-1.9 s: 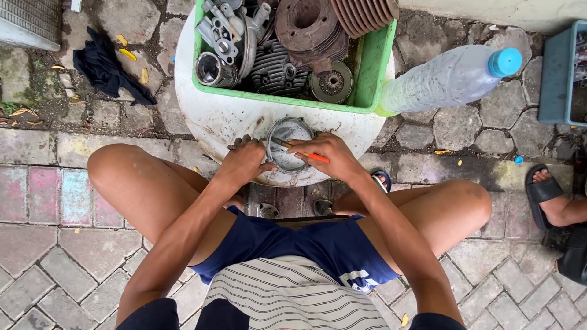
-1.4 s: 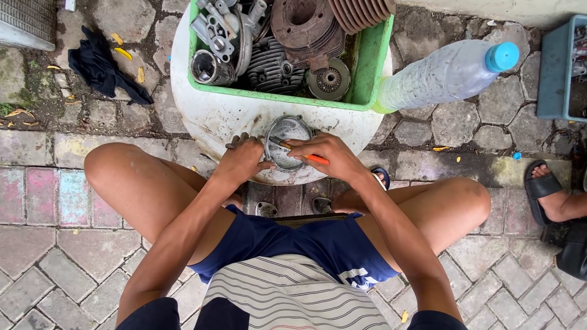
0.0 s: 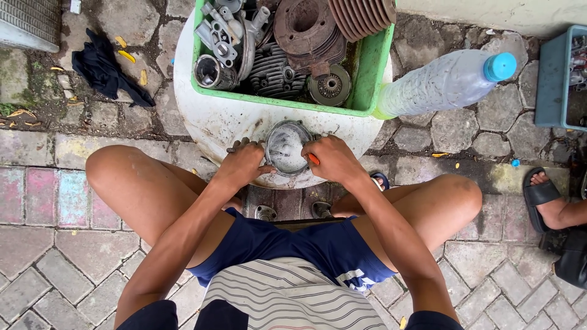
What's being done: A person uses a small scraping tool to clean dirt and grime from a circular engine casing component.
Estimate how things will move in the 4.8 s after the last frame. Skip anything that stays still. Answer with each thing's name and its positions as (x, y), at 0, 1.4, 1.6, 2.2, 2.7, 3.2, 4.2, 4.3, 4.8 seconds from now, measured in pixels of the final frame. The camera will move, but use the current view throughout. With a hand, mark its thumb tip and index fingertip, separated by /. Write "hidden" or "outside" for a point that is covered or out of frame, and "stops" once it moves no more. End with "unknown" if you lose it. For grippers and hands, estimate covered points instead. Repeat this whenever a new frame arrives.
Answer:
right hand: (313, 159)/(306, 160) (305, 157)/(297, 156) (297, 163)/(284, 161) (311, 165)/(287, 162) (317, 163)/(290, 155) (309, 158)/(300, 151) (284, 146)/(279, 140) (286, 155)/(280, 150) (294, 159)/(287, 157)

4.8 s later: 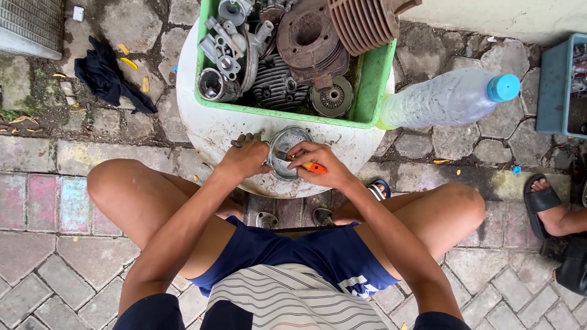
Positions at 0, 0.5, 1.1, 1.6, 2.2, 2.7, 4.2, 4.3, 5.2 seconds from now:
small orange-handled scraping brush: (305, 163) (310, 155) (307, 161) (315, 151) (318, 148) (316, 153) (310, 156) (308, 161) (312, 159)
right hand: (296, 170)/(289, 169) (303, 159)/(292, 160) (299, 165)/(289, 163) (310, 157)/(301, 156) (310, 151)/(303, 147) (307, 152)/(307, 156) (302, 158)/(293, 153) (299, 164)/(288, 160) (306, 164)/(301, 161)

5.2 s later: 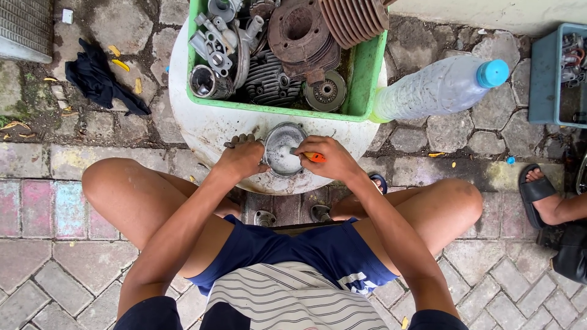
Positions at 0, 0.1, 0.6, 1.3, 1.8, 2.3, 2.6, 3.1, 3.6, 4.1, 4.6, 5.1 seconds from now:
small orange-handled scraping brush: (307, 154) (307, 155) (294, 167) (290, 180) (290, 183) (302, 158) (299, 156) (307, 145) (300, 152) (309, 146) (313, 149) (299, 162)
left hand: (267, 172)/(255, 159) (267, 172)/(255, 160) (273, 182)/(256, 164) (264, 182)/(254, 164) (270, 184)/(255, 163) (266, 173)/(254, 162) stops
right hand: (301, 159)/(295, 156) (302, 160)/(296, 156) (298, 170)/(274, 162) (278, 184)/(271, 176) (278, 181)/(273, 176) (290, 156)/(286, 152) (289, 151)/(279, 148) (302, 142)/(292, 140) (289, 151)/(282, 151) (300, 141)/(295, 144) (305, 147)/(308, 156) (289, 155)/(283, 161)

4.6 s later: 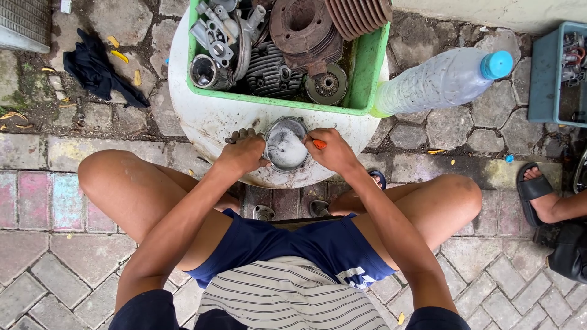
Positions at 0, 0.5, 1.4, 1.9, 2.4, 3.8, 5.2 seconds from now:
small orange-handled scraping brush: (314, 142) (300, 154) (303, 153) (307, 150) (296, 161) (304, 153) (302, 149)
right hand: (306, 139)/(308, 149) (291, 147)/(284, 153) (290, 148)/(283, 157) (296, 141)/(297, 155) (286, 155)/(286, 166) (295, 146)/(289, 155) (295, 152)/(292, 149)

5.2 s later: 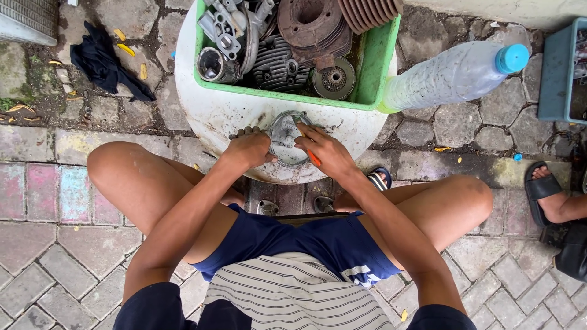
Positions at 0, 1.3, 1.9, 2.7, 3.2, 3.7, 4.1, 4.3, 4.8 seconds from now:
small orange-handled scraping brush: (307, 144) (302, 146) (310, 138) (309, 141) (307, 148) (305, 151) (306, 157) stops
right hand: (300, 147)/(297, 143) (291, 150)/(285, 149) (300, 142)/(292, 139) (300, 137)/(293, 146) (300, 144)/(291, 152) (298, 154)/(296, 163) (296, 160)/(297, 169) stops

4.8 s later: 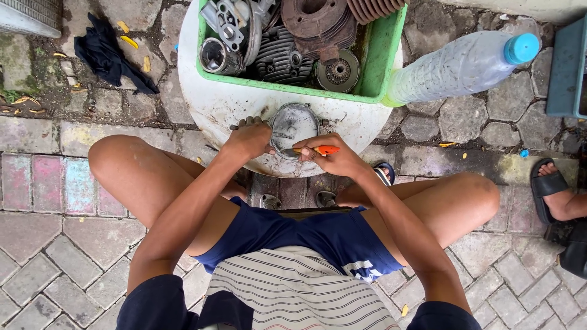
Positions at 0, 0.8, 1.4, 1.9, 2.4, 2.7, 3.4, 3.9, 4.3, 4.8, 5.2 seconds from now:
small orange-handled scraping brush: (310, 150) (322, 138) (317, 144) (328, 147) (330, 140) (331, 137) (329, 128) (313, 130) stops
circular metal engine casing: (294, 130) (296, 129) (297, 134) (294, 150) (298, 141) (309, 135) stops
left hand: (270, 154)/(260, 140) (273, 156)/(261, 141) (278, 160)/(264, 146) (290, 170)/(265, 178) (295, 163)/(275, 157) (309, 160)/(289, 158) (310, 159)/(280, 154) (310, 160)/(281, 147) stops
right hand: (301, 153)/(301, 162) (311, 134)/(311, 137) (303, 143)/(299, 144) (316, 147)/(313, 140) (320, 140)/(314, 133) (322, 139)/(316, 132) (320, 130)/(317, 118) (302, 135)/(296, 128) (302, 131)/(293, 127) (306, 131)/(303, 131) (302, 133)/(294, 128)

